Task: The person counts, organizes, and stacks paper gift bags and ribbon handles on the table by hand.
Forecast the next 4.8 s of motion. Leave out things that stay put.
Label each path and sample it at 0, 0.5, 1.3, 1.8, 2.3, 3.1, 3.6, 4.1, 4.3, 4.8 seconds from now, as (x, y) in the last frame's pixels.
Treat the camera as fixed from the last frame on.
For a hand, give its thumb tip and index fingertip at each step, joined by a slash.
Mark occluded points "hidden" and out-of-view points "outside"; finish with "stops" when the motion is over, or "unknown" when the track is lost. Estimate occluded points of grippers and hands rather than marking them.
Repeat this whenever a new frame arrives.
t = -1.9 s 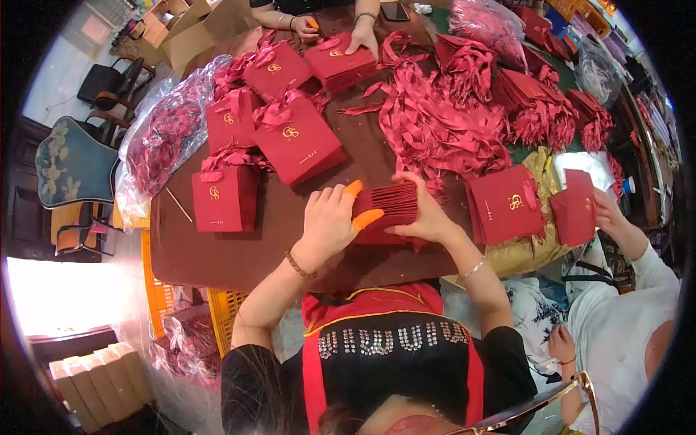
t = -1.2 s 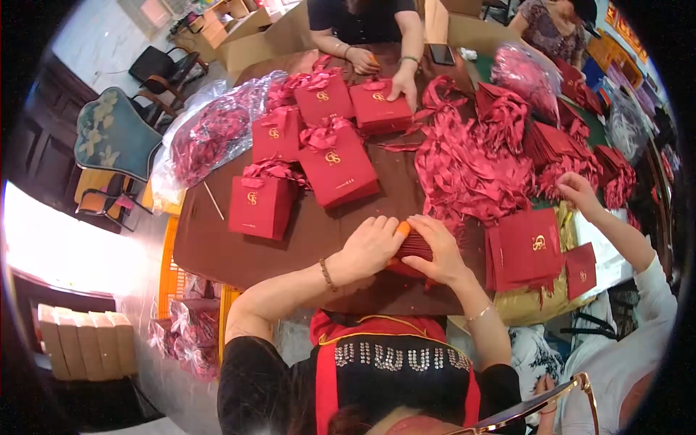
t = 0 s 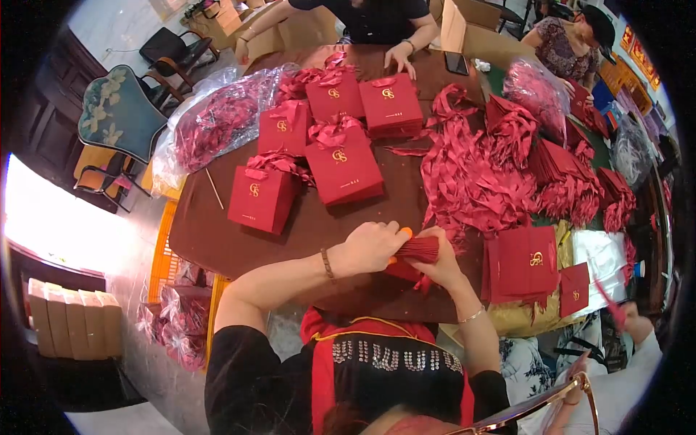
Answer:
thick bundle of red gift bags with ribbon handles: (411, 256) (412, 251) (417, 225) (408, 251) (409, 251) (405, 248) (355, 232) (355, 240) (356, 243) (324, 216)
pile of loose red ribbon handles: (473, 179) (473, 179) (473, 179) (473, 179) (473, 179) (473, 179) (473, 179) (481, 192) (483, 189) (479, 176)
left hand: (394, 260)/(398, 239) (395, 260)/(397, 240) (395, 238)/(379, 204) (385, 259)/(388, 228) (359, 217)/(379, 203) (384, 256)/(371, 219) (324, 231)/(327, 218) (331, 245)/(329, 228) (331, 246)/(330, 230) (297, 208)/(302, 190)
right hand: (410, 264)/(423, 239) (409, 263)/(423, 233) (407, 276)/(415, 257) (429, 261)/(430, 243) (409, 271)/(417, 244) (423, 251)/(418, 229) (399, 229)/(394, 215) (452, 142)/(452, 139) (461, 129)/(462, 119) (419, 106)/(424, 98)

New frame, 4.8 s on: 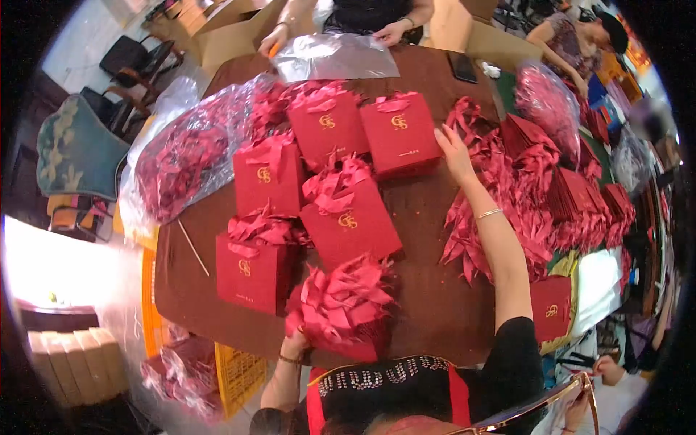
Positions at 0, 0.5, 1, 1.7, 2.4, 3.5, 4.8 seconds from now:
thick bundle of red gift bags with ribbon handles: (343, 311) (331, 297) (334, 282) (328, 280) (320, 279) (319, 315) (415, 305)
stack of small red gift bags with gold logo: (401, 134) (391, 140) (373, 143) (351, 142) (354, 147) stops
stack of large red gift bags with gold logo: (350, 223) (350, 223) (350, 223) (350, 223) (335, 209) (336, 234) (313, 256)
left hand: (309, 307)/(309, 277) (303, 292)/(309, 273) (313, 289)/(321, 268) (306, 280)/(313, 270) (289, 290)/(300, 276) (262, 327)/(267, 297) (401, 351)/(399, 263)
right hand: (437, 138)/(441, 124) (401, 139)/(400, 142) (381, 144)/(384, 146) (354, 148)/(389, 147) (351, 227)/(358, 206) (372, 279)/(346, 263) (431, 317)/(451, 291)

